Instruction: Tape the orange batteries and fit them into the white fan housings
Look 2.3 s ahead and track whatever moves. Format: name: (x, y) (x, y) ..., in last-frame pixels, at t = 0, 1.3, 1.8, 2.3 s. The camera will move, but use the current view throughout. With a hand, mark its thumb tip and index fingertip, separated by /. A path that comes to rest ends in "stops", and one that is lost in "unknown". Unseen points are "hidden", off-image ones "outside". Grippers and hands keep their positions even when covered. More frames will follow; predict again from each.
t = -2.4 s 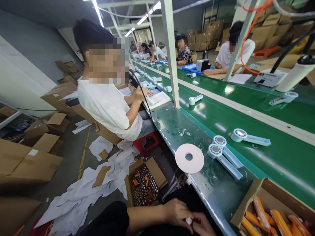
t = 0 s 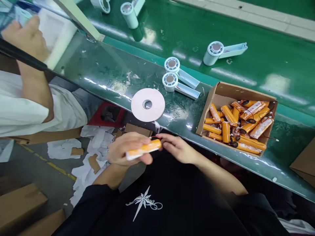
orange battery: (144, 149) (223, 146) (214, 136) (206, 136)
white tape roll: (148, 105) (149, 104) (156, 119) (176, 125)
left hand: (155, 157)/(146, 143) (154, 121)/(154, 102) (149, 134)/(157, 124) (155, 132)/(175, 131)
right hand: (164, 145)/(154, 142) (224, 147)/(230, 131) (213, 135)/(211, 123) (203, 133)/(199, 123)

